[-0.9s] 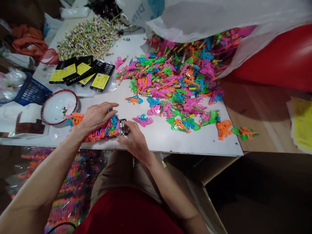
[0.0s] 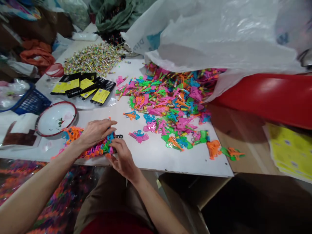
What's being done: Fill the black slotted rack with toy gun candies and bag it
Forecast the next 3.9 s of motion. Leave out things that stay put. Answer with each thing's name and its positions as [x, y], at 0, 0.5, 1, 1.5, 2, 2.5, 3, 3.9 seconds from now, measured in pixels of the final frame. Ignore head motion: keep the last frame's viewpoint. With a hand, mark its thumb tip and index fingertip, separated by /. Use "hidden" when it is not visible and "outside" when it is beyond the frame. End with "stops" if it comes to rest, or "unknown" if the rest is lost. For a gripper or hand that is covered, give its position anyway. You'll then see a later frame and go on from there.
pink and orange toy gun candy: hidden hidden [139, 106] [131, 142] [113, 135] stops
green toy gun candy: hidden hidden hidden hidden hidden [119, 90] [126, 105] [124, 95]
left hand: [115, 127]/[117, 122] [116, 129]/[117, 124] [116, 127]/[116, 123] [116, 127]/[117, 124] [119, 131]/[119, 121] [119, 129]/[119, 124] [113, 125]/[113, 120] [114, 125]/[110, 120]
right hand: [110, 153]/[107, 145] [152, 105]/[148, 104] [139, 114]/[140, 113] [119, 136]/[121, 136] [119, 135]/[117, 135] [124, 92]/[120, 89] [129, 107]/[126, 106] [125, 113]/[127, 110]

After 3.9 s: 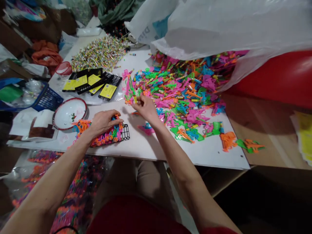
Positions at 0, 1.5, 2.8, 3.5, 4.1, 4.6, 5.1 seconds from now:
black slotted rack of toy gun candies: [101, 134] [101, 134] [97, 134] [94, 136] [99, 135] [103, 134] [103, 134]
green toy gun candy: [131, 90] [121, 133] [119, 132] hidden hidden [123, 133] [123, 133]
left hand: [123, 120]/[118, 116] [122, 119]/[122, 115] [118, 143]/[112, 138] [119, 141]/[120, 139] [108, 145]/[104, 136] [72, 125]/[71, 114] [93, 106]/[95, 101]
right hand: [133, 108]/[134, 105] [122, 142]/[118, 132] [106, 117]/[105, 118] [87, 124]/[89, 118] [93, 121]/[94, 121] [125, 94]/[122, 92] [132, 100]/[131, 100]

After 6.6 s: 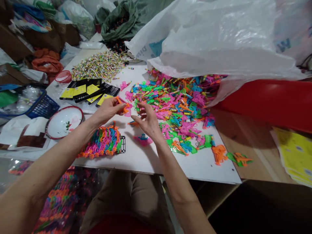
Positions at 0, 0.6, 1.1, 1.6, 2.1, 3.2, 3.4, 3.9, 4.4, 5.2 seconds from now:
pink and orange toy gun candy: [125, 107] [147, 126] [159, 116] [178, 135] [172, 140] [124, 136] [121, 134] [119, 141] stops
small candy tube: hidden [133, 101] [144, 108] [156, 126] [152, 134] hidden hidden hidden hidden hidden
left hand: [129, 104]/[126, 106] [129, 105]/[131, 105] [142, 110]/[145, 109] [156, 131]/[159, 126] [151, 140]/[157, 135] [128, 131]/[125, 119] [127, 131]/[125, 118] [125, 135]/[125, 128] [123, 133]/[125, 127] [119, 131]/[121, 125]
right hand: [132, 115]/[135, 105] [142, 124]/[143, 124] [153, 114]/[152, 111] [167, 133]/[166, 124] [163, 138]/[162, 131] [124, 137]/[121, 135] [124, 136]/[121, 134] [125, 137]/[123, 138] [139, 113]/[137, 112] [141, 123]/[142, 122]

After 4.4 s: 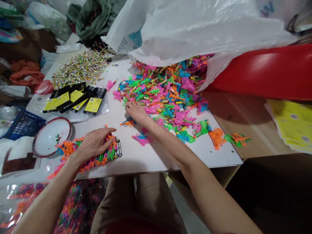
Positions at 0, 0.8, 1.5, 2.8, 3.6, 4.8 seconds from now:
black slotted rack of toy gun candies: [88, 152] [88, 152] [88, 152] [80, 160] [104, 160] [108, 150]
orange and pink toy gun candy: hidden [128, 116] [113, 148] hidden hidden hidden
left hand: [113, 138]/[115, 131] [108, 136]/[111, 129] [108, 136]/[111, 128] [112, 171]/[117, 159] [87, 170]/[92, 166] [84, 122]/[86, 115]
right hand: [128, 112]/[127, 112] [131, 123]/[132, 122] [119, 156]/[115, 156] [100, 145]/[96, 136] [117, 160]/[116, 152] [118, 118]/[118, 114]

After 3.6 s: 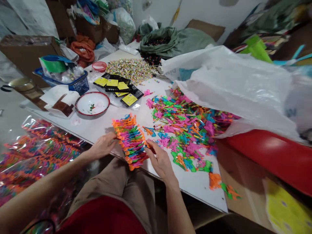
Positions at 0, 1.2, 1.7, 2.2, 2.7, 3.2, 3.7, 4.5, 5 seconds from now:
clear plastic bag: hidden hidden hidden [125, 101] [132, 98] [142, 107] [161, 125] [150, 114] [147, 104]
left hand: [114, 140]/[117, 140] [131, 107]/[132, 102] [136, 116]/[135, 107] [137, 102]/[140, 102] [132, 88]/[132, 90] unknown
right hand: [148, 146]/[145, 141] [157, 119]/[155, 116] [142, 116]/[143, 111] [149, 159]/[145, 156] [147, 160]/[144, 156] [155, 156]/[152, 155] [175, 130]/[176, 135] [166, 108]/[166, 111] [198, 109]/[195, 111]

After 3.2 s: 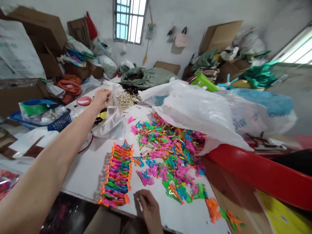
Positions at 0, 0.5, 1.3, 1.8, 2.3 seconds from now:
clear plastic bag: [125, 138] [143, 156] [131, 145] [129, 135] [128, 132]
right hand: [143, 194]/[140, 194] [158, 158]/[159, 163] [146, 137]/[146, 140] [172, 135]/[171, 136] [135, 137]/[138, 137]

